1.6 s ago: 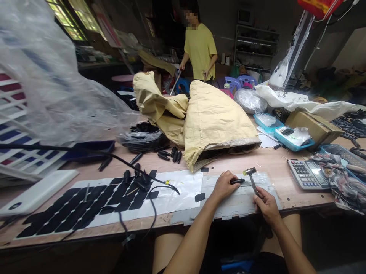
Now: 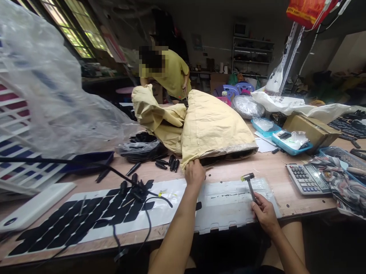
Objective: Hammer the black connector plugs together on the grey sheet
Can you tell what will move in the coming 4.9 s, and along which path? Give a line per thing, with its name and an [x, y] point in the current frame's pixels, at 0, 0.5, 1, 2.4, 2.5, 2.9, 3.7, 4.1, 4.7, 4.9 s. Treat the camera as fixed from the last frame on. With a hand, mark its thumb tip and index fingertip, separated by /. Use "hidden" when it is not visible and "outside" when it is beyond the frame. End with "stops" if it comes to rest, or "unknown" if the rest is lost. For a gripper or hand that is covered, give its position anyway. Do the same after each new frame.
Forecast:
black connector plug: hidden [202, 164] [234, 187] [233, 186] [233, 185] hidden hidden hidden hidden hidden
left hand: [200, 165]/[201, 162] [201, 167]/[204, 162] [235, 189]/[235, 183] [234, 186]/[233, 185] [234, 189]/[234, 188] [230, 256]/[233, 248] [222, 172]/[223, 170] [211, 166]/[207, 164] [236, 189]/[236, 182] [235, 188]/[234, 185]

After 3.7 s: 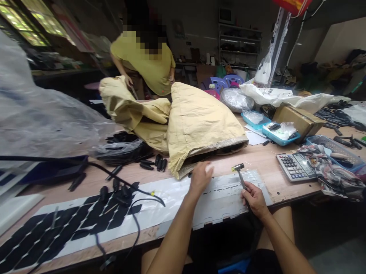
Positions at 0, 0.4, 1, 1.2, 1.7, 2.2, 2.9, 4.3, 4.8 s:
left hand: [213, 167]/[214, 165] [202, 162]/[198, 160] [228, 183]/[227, 176] [227, 181]/[226, 179] [228, 181]/[226, 181] [227, 181]/[226, 179] [229, 248]/[228, 242] [204, 152]/[202, 154] [227, 186]/[230, 182]

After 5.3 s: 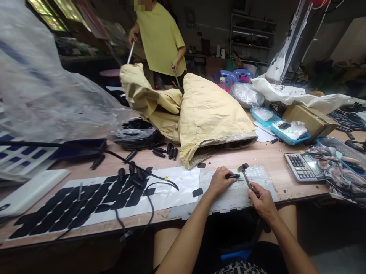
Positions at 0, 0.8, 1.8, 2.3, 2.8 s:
left hand: [234, 178]/[234, 176] [234, 177]/[234, 175] [233, 188]/[235, 191] [200, 153]/[199, 153] [236, 178]/[237, 172]

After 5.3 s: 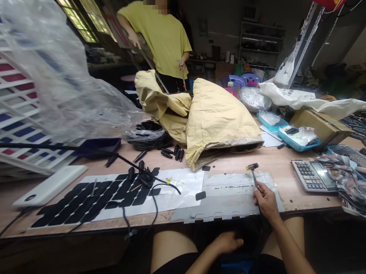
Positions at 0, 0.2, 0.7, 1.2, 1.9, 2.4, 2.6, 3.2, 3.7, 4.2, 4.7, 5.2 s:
small mallet with yellow tip: [256, 183] [256, 181] [257, 180] [257, 181] [258, 181] [257, 181] [256, 181] [257, 182] [255, 189] [253, 188] [246, 193] [259, 178]
black connector plug: hidden hidden hidden hidden hidden hidden hidden [236, 185] [238, 182] [239, 181] [238, 180] [236, 177]
left hand: [249, 252]/[244, 250] [248, 230]/[246, 232] [236, 152]/[225, 149] [243, 152]/[238, 149] [247, 152]/[250, 148] [240, 154]/[242, 150] [238, 157]/[239, 152] [236, 189]/[237, 181] [237, 184]/[236, 180] [237, 184]/[236, 181] [237, 183]/[236, 181] [233, 183]/[235, 182]
right hand: [254, 187]/[253, 182] [255, 187]/[254, 182] [255, 186]/[254, 182] [255, 186]/[254, 182] [256, 185]/[256, 182] [255, 186]/[255, 182] [255, 185]/[254, 181] [255, 186]/[254, 182] [256, 196]/[253, 189] [253, 197]/[251, 187] [247, 198]/[244, 190] [258, 182]/[255, 179]

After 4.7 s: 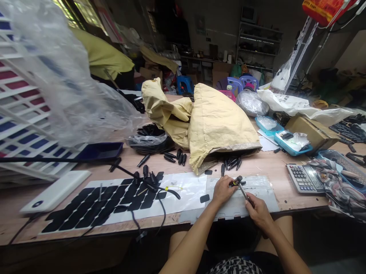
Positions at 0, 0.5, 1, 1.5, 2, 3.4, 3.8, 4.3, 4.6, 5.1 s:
small mallet with yellow tip: [245, 196] [257, 181] [255, 182] [255, 182] [256, 184] [250, 188] stops
black connector plug: [222, 170] [222, 170] [222, 170] [222, 170] [223, 174] [236, 183] [240, 214] hidden hidden hidden
left hand: [237, 186]/[236, 184] [234, 187]/[236, 185] [228, 235]/[230, 229] [246, 209]/[248, 208] [225, 176]/[225, 174] [237, 185]/[236, 183] [242, 217]/[241, 213] [237, 246]/[239, 235] [233, 175]/[233, 178] [224, 169]/[222, 170]
right hand: [247, 200]/[243, 193] [256, 186]/[253, 182] [254, 187]/[251, 183] [254, 187]/[251, 183] [255, 187]/[251, 183] [250, 194]/[249, 188] stops

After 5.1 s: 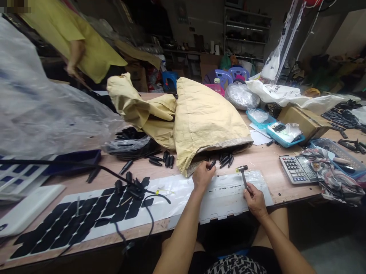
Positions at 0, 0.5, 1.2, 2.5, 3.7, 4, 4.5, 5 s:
small mallet with yellow tip: [245, 183] [246, 186] [241, 188] [245, 185] [243, 187] [241, 189] [238, 189] [243, 183]
black connector plug: [212, 164] [230, 181] [228, 180] hidden hidden hidden hidden hidden
black connector plug: hidden [225, 163] [225, 163] [225, 163] [227, 179] [227, 179] [226, 179] [231, 214]
left hand: [215, 167]/[213, 167] [231, 183]/[229, 181] [230, 182]/[229, 181] [241, 217]/[242, 218] [228, 182]/[228, 179] [228, 181]/[228, 179] [228, 182]/[228, 178] [234, 217]/[234, 212]
right hand: [245, 189]/[243, 183] [245, 191]/[243, 185] [242, 195]/[240, 187] [244, 192]/[243, 186] [243, 194]/[241, 187] [243, 194]/[241, 187] [239, 194]/[237, 188] [242, 190]/[240, 185]

